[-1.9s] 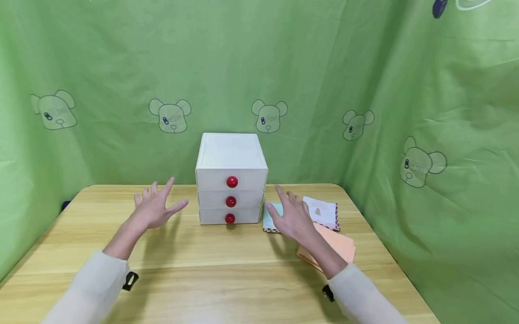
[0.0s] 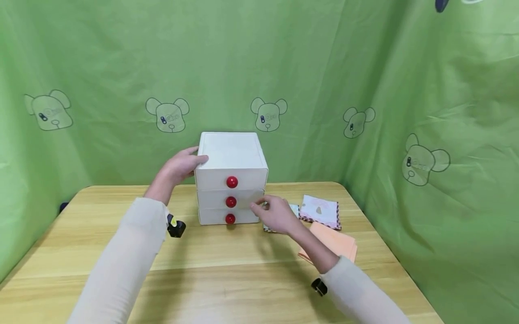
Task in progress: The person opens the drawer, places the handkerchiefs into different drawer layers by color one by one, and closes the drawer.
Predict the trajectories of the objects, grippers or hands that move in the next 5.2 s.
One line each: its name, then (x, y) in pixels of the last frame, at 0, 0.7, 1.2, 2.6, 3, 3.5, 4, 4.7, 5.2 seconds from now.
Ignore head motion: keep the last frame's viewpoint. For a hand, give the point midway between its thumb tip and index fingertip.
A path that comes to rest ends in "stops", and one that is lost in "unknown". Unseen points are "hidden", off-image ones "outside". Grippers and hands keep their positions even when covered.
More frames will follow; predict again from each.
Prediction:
white drawer with red knob: (232, 180) (232, 180) (232, 180) (232, 180) (231, 180) (232, 182) (231, 186) (232, 194) (232, 201)
right hand: (265, 204) (251, 192) (247, 186) (243, 178) (243, 179) (243, 183) (243, 192) (243, 206) (243, 219)

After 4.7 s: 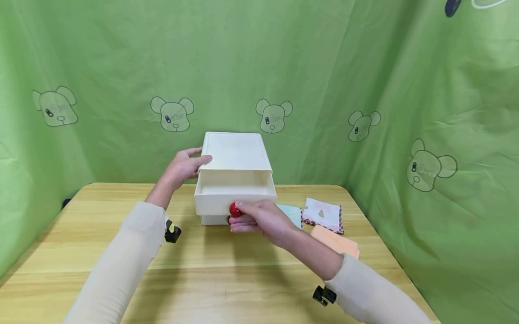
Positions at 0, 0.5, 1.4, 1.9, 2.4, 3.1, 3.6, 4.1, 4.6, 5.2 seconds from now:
white drawer with red knob: (235, 194) (235, 202) (236, 207) stops
right hand: (246, 207) (246, 220) (247, 232) (247, 234) (248, 238) (269, 227) (292, 195) (320, 186) (337, 195) (347, 217)

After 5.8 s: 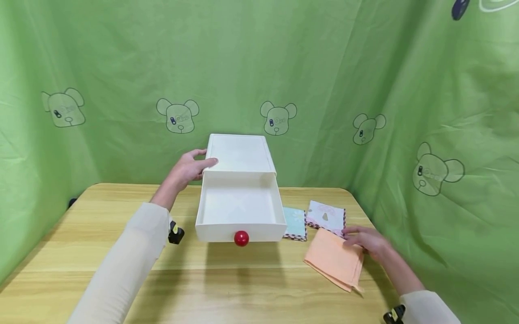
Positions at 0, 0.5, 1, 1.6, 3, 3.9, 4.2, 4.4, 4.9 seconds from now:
folded orange handkerchief: (335, 259) (334, 258) (334, 259) (332, 258) (324, 237) (315, 212) (312, 200) (312, 188) (304, 166)
right hand: (354, 236) (357, 244) (357, 246) (353, 242) (343, 218) (337, 195) (338, 183) (339, 173) (328, 151)

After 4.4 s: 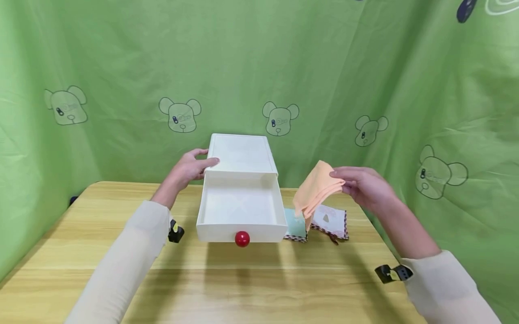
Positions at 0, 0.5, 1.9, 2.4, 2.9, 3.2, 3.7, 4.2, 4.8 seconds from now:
folded orange handkerchief: (317, 190) (308, 168) (236, 173) (225, 179) (233, 190) (235, 193) (238, 201) stops
right hand: (341, 174) (331, 152) (260, 154) (252, 164) (266, 182) (269, 188) (274, 197) (272, 194) (277, 195)

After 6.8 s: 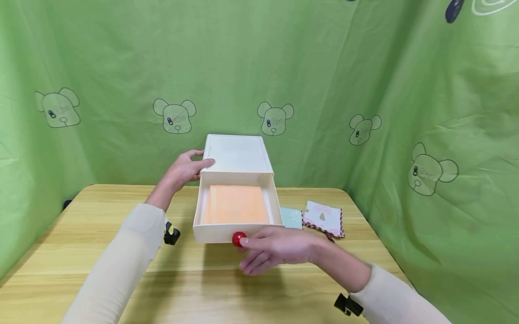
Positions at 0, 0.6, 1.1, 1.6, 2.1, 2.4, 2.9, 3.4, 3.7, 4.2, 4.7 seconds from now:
white drawer with red knob: (238, 212) (238, 211) (240, 209) (240, 203) (238, 196) (238, 191) (237, 186) stops
right hand: (254, 248) (249, 241) (251, 237) (250, 223) (249, 205) (248, 197) (248, 189) (248, 184) (248, 183) (249, 191) (256, 206)

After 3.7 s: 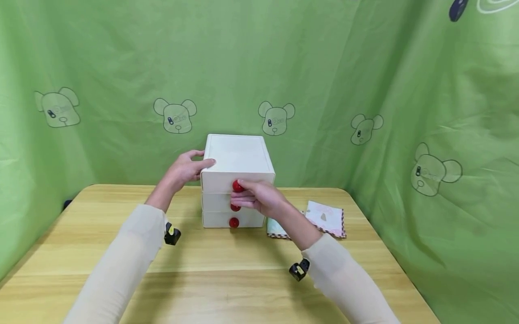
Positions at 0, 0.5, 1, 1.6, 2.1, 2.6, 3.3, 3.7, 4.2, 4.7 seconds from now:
white drawer with red knob: (230, 204) (230, 204) (230, 204) (236, 203) (235, 203) (236, 204) (237, 205) (237, 208) (237, 214) (238, 221)
right hand: (249, 184) (250, 191) (257, 206) (249, 206) (247, 203) (247, 204) (248, 206) (247, 212) (247, 223) (249, 237)

